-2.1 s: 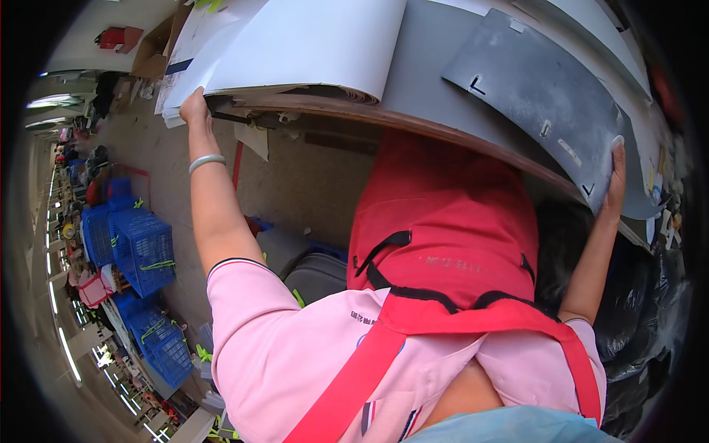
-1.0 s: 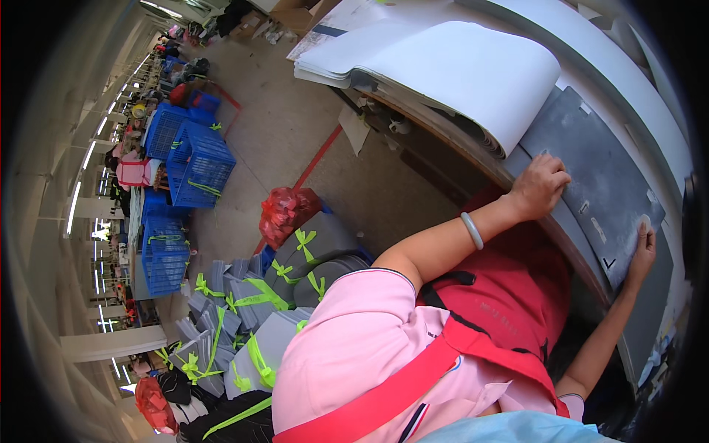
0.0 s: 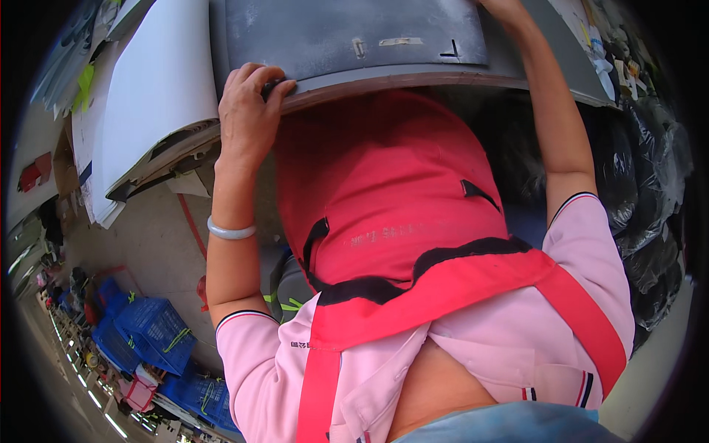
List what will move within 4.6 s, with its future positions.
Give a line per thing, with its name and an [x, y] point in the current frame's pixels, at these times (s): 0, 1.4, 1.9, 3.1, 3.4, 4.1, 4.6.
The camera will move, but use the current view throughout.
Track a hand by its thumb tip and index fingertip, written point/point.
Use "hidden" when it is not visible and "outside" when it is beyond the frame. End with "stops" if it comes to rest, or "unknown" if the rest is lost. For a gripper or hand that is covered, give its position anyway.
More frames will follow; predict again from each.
dark gray slotted template: [354, 20] [373, 37] [362, 26] [368, 25] stops
white tailor's chalk: hidden hidden hidden [470, 52] [472, 56] outside outside
left hand: [289, 82]/[279, 77] [314, 87]/[309, 81] [307, 88]/[304, 83] [390, 17]/[386, 3] stops
right hand: outside outside/[479, 0] outside [471, 54]/[473, 50] [473, 60]/[475, 54] outside/[468, 2] outside

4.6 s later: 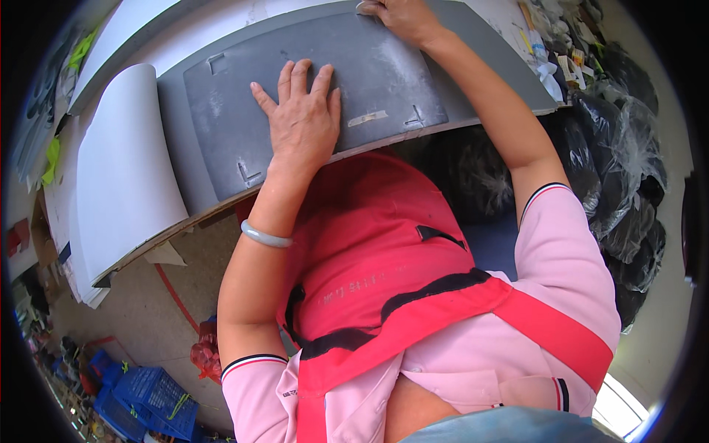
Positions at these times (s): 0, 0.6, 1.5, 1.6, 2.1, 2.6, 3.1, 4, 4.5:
white tailor's chalk: [363, 8] [372, 10] [217, 53] [217, 52] [229, 51] [261, 146] [258, 138] [416, 34] [400, 29]
right hand: [365, 5]/[369, 8] [372, 2]/[375, 1] [213, 50]/[226, 46] [214, 50]/[226, 46] [224, 41]/[227, 41] [241, 133]/[250, 126] [255, 129]/[256, 115] [410, 26]/[411, 24] [405, 20]/[404, 22]

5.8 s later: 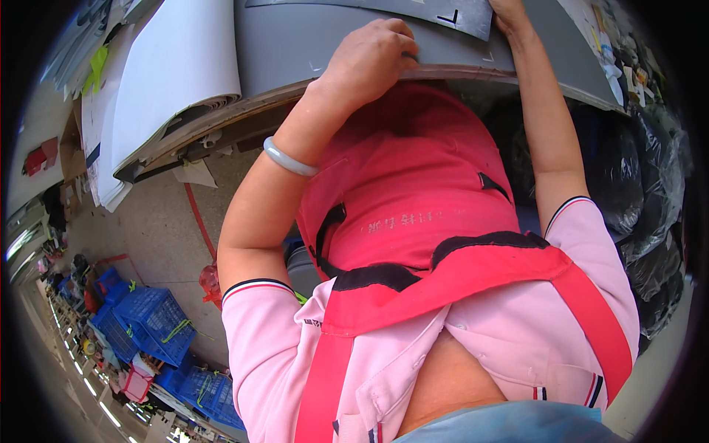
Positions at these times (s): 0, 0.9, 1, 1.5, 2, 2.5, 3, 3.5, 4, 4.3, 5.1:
dark gray slotted template: [388, 4] outside outside outside outside outside [384, 11] [397, 23] [388, 28] [388, 31] [385, 23]
gray sheet with white backing: [316, 39] [316, 43] [292, 59] [185, 58] [193, 69] [198, 65] [184, 57] stops
left hand: [412, 60]/[411, 52] outside outside [84, 109]/[90, 113] [112, 170]/[117, 171] [121, 164]/[120, 160] [253, 56]/[248, 42] [325, 70]/[316, 52] [324, 75]/[312, 67] stops
right hand: outside outside outside outside outside outside outside outside outside/[488, 1] stops

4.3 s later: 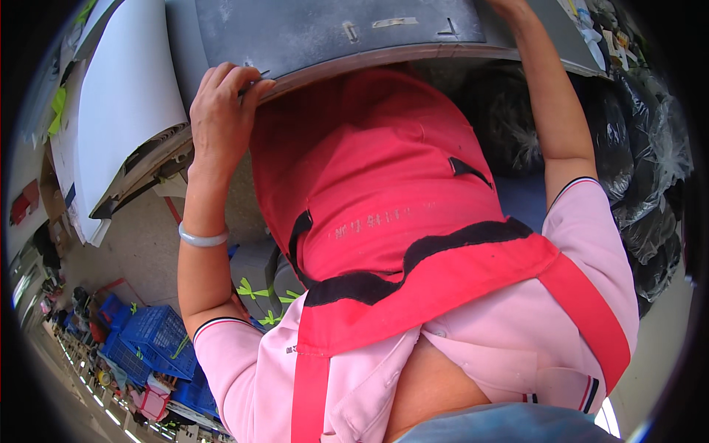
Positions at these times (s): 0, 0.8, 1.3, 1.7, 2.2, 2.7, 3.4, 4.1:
dark gray slotted template: [338, 18] [335, 9] [338, 3] stops
white tailor's chalk: hidden hidden hidden hidden [443, 28] [462, 34] outside outside
left hand: [269, 81]/[254, 78] [264, 82]/[252, 80] [314, 33]/[299, 29] outside stops
right hand: outside outside outside outside [447, 27]/[450, 21] [461, 20]/[463, 17] outside outside

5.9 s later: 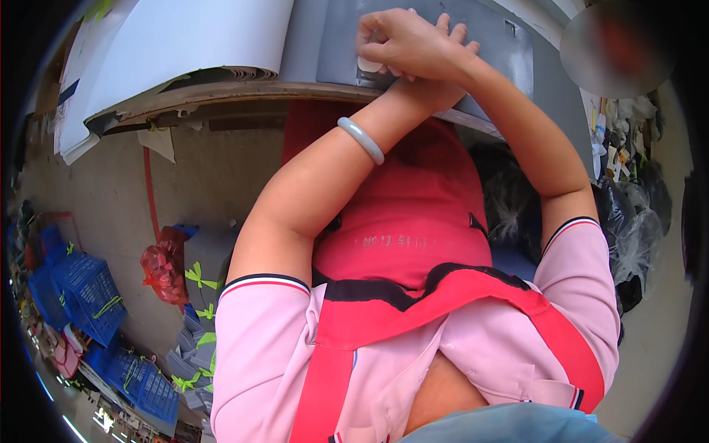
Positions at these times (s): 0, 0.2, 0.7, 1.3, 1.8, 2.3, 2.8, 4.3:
dark gray slotted template: [421, 39] [421, 39] [421, 39] [421, 39] [430, 53] [422, 40] [416, 44] [386, 30]
white tailor's chalk: [369, 64] [360, 83] [358, 68] [526, 55] hidden hidden hidden hidden
left hand: [467, 62]/[475, 41] [466, 66]/[468, 36] [471, 70]/[470, 42] [466, 63]/[462, 45] [461, 59]/[459, 45] [415, 97]/[423, 83] [416, 93]/[416, 83] [440, 95]/[442, 90]
right hand: [359, 52]/[367, 54] [362, 55]/[372, 33] [370, 53]/[387, 27] [519, 54]/[520, 55] [538, 56]/[536, 60] [525, 35]/[516, 37] [522, 36]/[515, 43] [515, 35]/[509, 42]

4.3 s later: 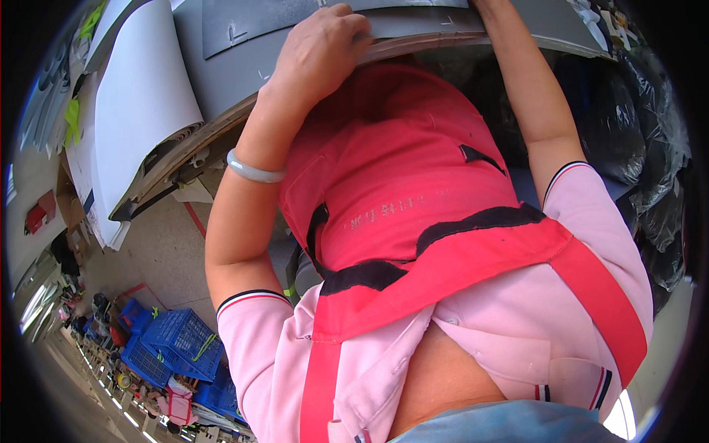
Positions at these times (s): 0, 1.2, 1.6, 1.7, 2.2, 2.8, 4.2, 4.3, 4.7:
dark gray slotted template: [299, 11] outside outside outside outside [340, 10] stops
gray sheet with white backing: [393, 22] [249, 53] [165, 60] [145, 98] [158, 111] [146, 92] stops
left hand: [359, 40]/[360, 34] outside [62, 116]/[65, 112] [60, 190]/[63, 189] [107, 216]/[103, 231] [287, 67]/[273, 57] [284, 75]/[276, 67] stops

